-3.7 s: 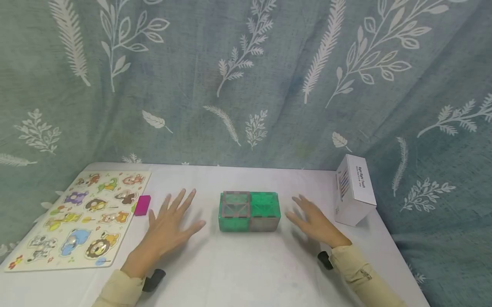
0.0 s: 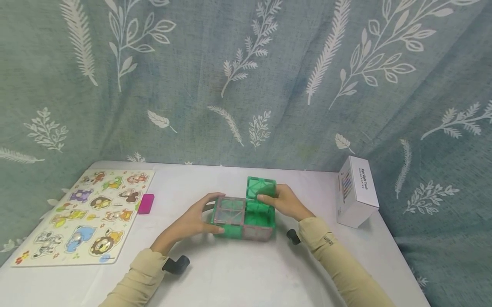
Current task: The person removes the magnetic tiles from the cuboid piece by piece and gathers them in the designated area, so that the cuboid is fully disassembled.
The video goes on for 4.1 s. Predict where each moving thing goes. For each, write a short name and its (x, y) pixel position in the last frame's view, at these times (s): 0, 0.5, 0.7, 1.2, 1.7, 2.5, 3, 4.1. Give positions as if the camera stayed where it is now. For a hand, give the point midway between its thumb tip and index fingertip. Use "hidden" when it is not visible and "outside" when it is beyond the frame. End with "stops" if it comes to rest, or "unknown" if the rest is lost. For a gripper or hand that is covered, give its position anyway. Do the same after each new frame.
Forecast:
green and pink magnetic tile cuboid: (231, 218) (224, 223) (220, 225) (214, 230) stops
green square magnetic tile: (261, 189) (264, 183) (261, 186) (244, 180) (241, 180) stops
green square magnetic tile: (274, 219) (267, 224) (263, 225) (258, 227) (259, 228) (258, 228) (258, 228) (261, 222)
green square magnetic tile: (259, 207) (252, 211) (248, 213) stops
pink square magnetic tile: (258, 233) (251, 238) (246, 240) (242, 244) (243, 245) (242, 244) (242, 244) (246, 243)
left hand: (216, 211) (208, 217) (203, 219) (196, 225) (197, 225) (197, 224) (197, 223) (202, 225)
right hand: (249, 196) (257, 181) (256, 180) (242, 174) (239, 176) (238, 174) (244, 178) (241, 215)

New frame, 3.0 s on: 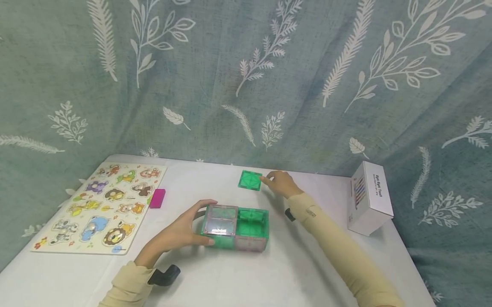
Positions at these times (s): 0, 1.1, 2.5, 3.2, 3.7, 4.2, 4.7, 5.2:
green square magnetic tile: (267, 229) (270, 223) (271, 222) (278, 231) (281, 236) (285, 242) (293, 228) (286, 194)
right hand: (255, 178) (251, 215) (255, 219) (265, 223) (266, 228) (276, 233) (291, 221) (284, 186)

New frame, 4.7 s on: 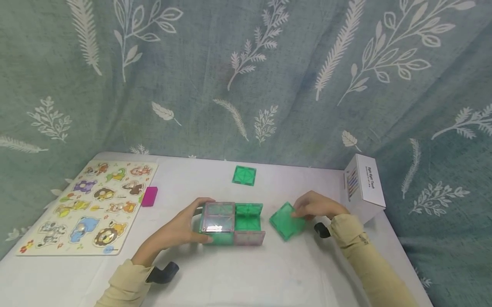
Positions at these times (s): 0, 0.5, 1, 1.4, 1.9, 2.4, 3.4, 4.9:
green square magnetic tile: (288, 222) (281, 188) (273, 180) (270, 178) (269, 178) stops
right hand: (285, 215) (278, 181) (271, 175) (270, 175) (270, 175) (267, 176) (235, 190) (233, 214)

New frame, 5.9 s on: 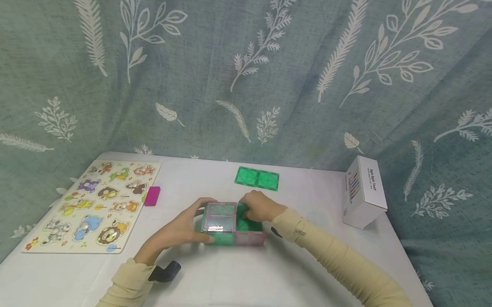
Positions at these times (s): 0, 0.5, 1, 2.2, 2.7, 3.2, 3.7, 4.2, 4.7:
green square magnetic tile: (244, 209) (244, 208) (246, 205) (268, 200) (282, 201) (295, 188) (297, 185) stops
right hand: (234, 214) (233, 213) (235, 211) (255, 198) (271, 194) (287, 178) (292, 177) (293, 179) (293, 184)

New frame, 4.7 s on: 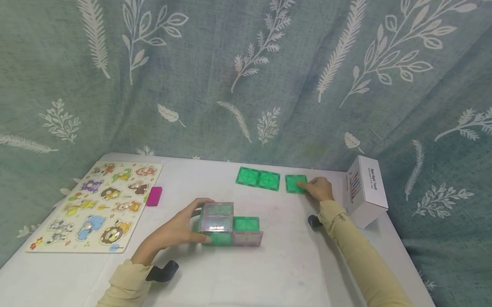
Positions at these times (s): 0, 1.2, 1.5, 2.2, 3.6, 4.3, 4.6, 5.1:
pink square magnetic tile: (247, 239) (242, 239) (242, 239) (239, 239) (235, 239) (235, 239) (237, 240) (246, 248)
right hand: (294, 184) (286, 180) (259, 186) (224, 238) (225, 242) (225, 246) (224, 247) (236, 246)

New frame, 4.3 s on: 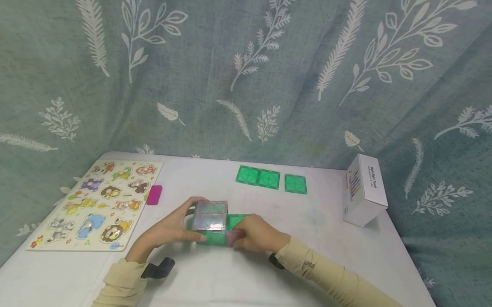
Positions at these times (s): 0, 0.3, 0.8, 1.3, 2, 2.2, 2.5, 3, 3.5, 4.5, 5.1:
pink square magnetic tile: (235, 237) (237, 238) (246, 246) (251, 214) (246, 200) (245, 200) (243, 200) stops
left hand: (197, 218) (197, 217) (197, 217) (196, 221) (195, 224) (194, 225) (194, 227) (194, 227) (195, 227) (196, 227) (200, 228)
right hand: (225, 244) (225, 245) (237, 244) (240, 217) (237, 190) (237, 191) (237, 192) (235, 193) (235, 194) (238, 188) (245, 220)

